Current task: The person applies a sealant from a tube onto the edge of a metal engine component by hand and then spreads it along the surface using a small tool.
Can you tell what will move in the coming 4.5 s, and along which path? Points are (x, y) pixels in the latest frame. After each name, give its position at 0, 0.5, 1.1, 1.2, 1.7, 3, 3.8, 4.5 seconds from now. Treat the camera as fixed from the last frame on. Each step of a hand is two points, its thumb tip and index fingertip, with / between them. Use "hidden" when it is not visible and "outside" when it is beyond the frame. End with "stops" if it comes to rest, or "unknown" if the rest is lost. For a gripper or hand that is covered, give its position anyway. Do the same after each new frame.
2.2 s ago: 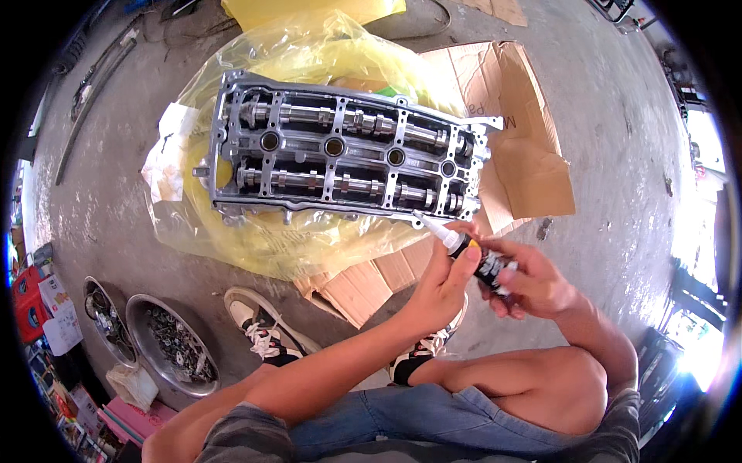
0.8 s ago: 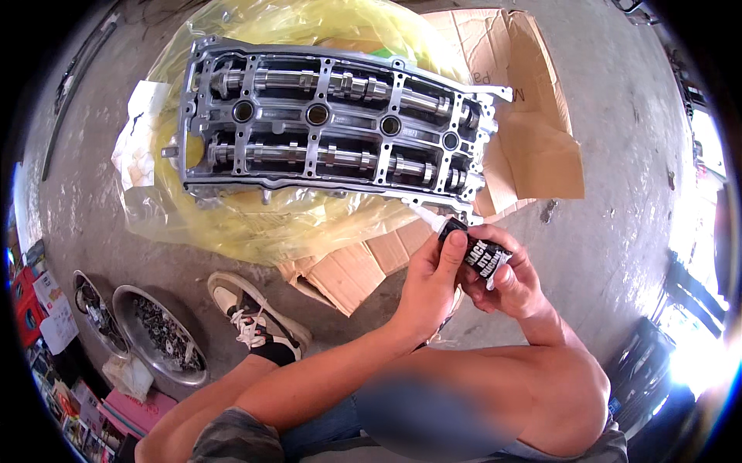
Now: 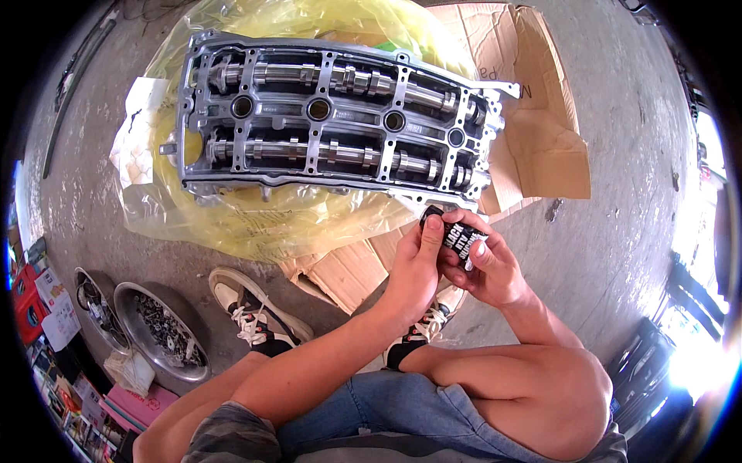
black RTV silicone sealant tube: (448, 231) (447, 229) (447, 229) (447, 229) (448, 231) (457, 233) (469, 237) (476, 239)
left hand: (426, 216)/(453, 229) (427, 213)/(456, 231) (427, 214)/(454, 230) (427, 213)/(454, 228) (427, 212)/(455, 229) (441, 217)/(465, 231) (454, 218)/(476, 236) (463, 220)/(484, 239)
right hand: (483, 243)/(445, 218) (482, 236)/(449, 216) (478, 236)/(448, 219) (477, 236)/(449, 218) (476, 237)/(450, 220) (486, 241)/(460, 224) (497, 242)/(476, 228) (505, 245)/(483, 234)

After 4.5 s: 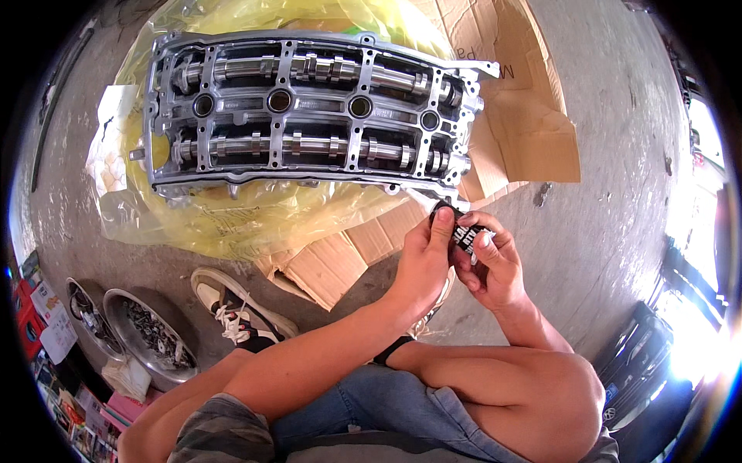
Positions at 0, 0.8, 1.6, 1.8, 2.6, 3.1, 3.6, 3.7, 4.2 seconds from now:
black RTV silicone sealant tube: (456, 228) (464, 229) (472, 231) (475, 231) (483, 235) (486, 239) (490, 240) stops
left hand: (440, 208)/(465, 227) (451, 208)/(471, 229) (462, 209)/(479, 232) (465, 210)/(481, 234) (475, 218)/(489, 242) (479, 220)/(493, 246) (482, 221)/(494, 248) stops
right hand: (486, 233)/(463, 223) (493, 234)/(473, 227) (497, 237)/(482, 231) (500, 235)/(484, 232) (508, 239)/(492, 236) (510, 243)/(494, 240) (513, 244)/(499, 241) stops

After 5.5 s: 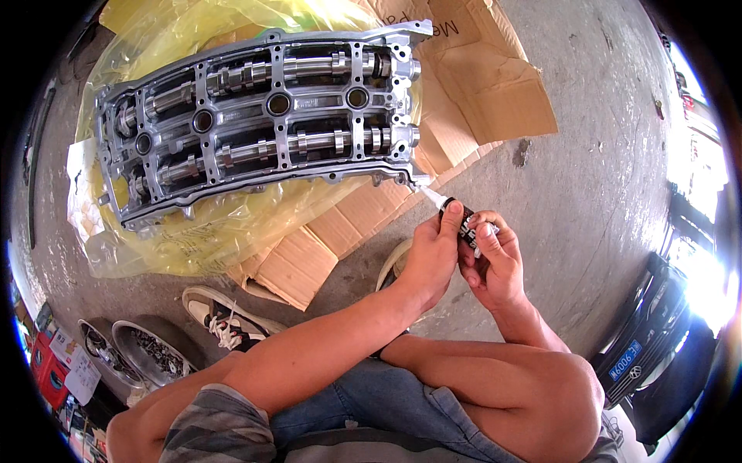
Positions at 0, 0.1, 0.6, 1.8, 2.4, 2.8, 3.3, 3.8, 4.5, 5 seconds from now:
black RTV silicone sealant tube: (463, 222) (463, 221) (468, 221) (494, 218) (500, 226) (375, 226) (356, 215) (350, 213) (364, 212) (370, 212)
left hand: (455, 203)/(472, 230) (456, 202)/(473, 229) (461, 202)/(476, 228) (497, 198)/(507, 232) (493, 215)/(501, 240) (346, 212)/(391, 236) (333, 203)/(381, 220) (326, 203)/(369, 225) (342, 199)/(383, 226) (347, 197)/(389, 226)

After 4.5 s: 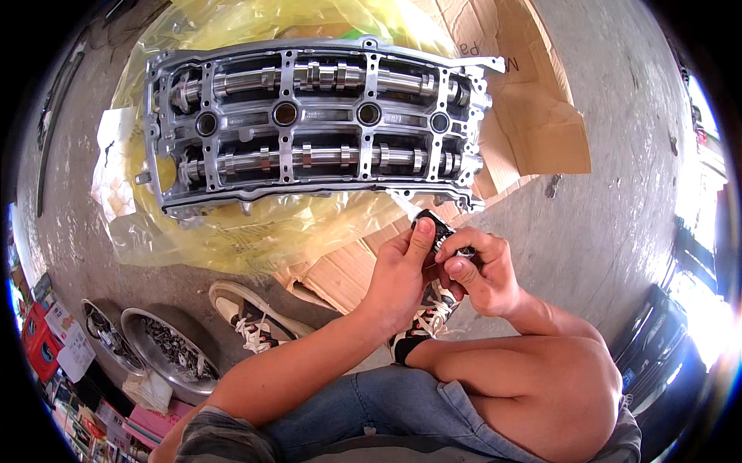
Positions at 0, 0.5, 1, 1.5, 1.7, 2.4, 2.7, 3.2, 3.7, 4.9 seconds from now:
black RTV silicone sealant tube: (438, 231) (443, 232) (450, 234) (468, 232) (469, 234) (453, 235) (451, 233) (451, 236) (452, 240) (459, 237)
left hand: (421, 217)/(449, 246) (427, 216)/(454, 246) (436, 220)/(462, 247) (457, 213)/(477, 246) (458, 217)/(477, 249) (438, 218)/(463, 250) (436, 216)/(460, 251) (435, 221)/(459, 253) (437, 225)/(460, 257) (446, 221)/(469, 254)
right hand: (447, 262)/(442, 261) (451, 261)/(446, 261) (457, 261)/(453, 261) (480, 258)/(467, 256) (485, 259)/(469, 255) (465, 258)/(452, 258) (462, 258)/(452, 257) (458, 262)/(451, 263) (462, 265)/(454, 266) (464, 261)/(459, 264)

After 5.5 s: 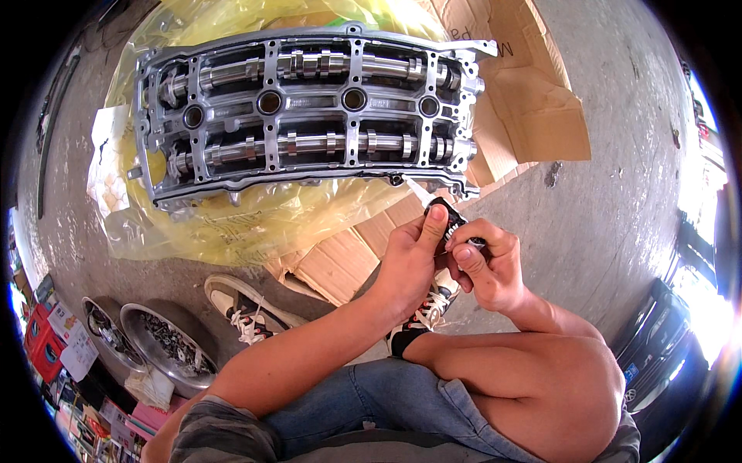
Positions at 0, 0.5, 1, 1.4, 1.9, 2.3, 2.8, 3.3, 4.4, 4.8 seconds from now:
black RTV silicone sealant tube: (451, 221) (445, 220) (444, 219) (444, 219) (444, 219) (470, 245) (639, 73) hidden hidden hidden
right hand: (456, 247)/(451, 249) (451, 247)/(448, 251) (449, 246)/(446, 248) (449, 247)/(446, 249) (449, 246)/(446, 248) (474, 274)/(476, 213) (591, 199)/(558, 189) unknown

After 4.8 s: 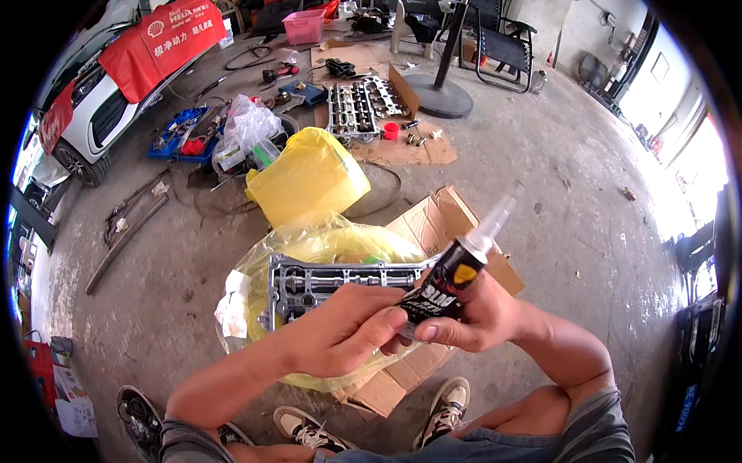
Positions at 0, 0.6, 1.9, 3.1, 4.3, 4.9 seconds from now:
black RTV silicone sealant tube: (450, 278) (442, 257) (376, 247) (374, 260) (370, 246) (349, 112)
left hand: (405, 312)/(399, 332) (402, 298)/(393, 312) (379, 287)/(388, 311) (392, 273)/(390, 271) (373, 250)/(374, 251) (304, 221)/(322, 234)
right hand: (421, 323)/(411, 324) (414, 299)/(403, 295) (400, 305)/(397, 278) (396, 296)/(405, 258) (392, 268)/(404, 275) (352, 89)/(343, 93)

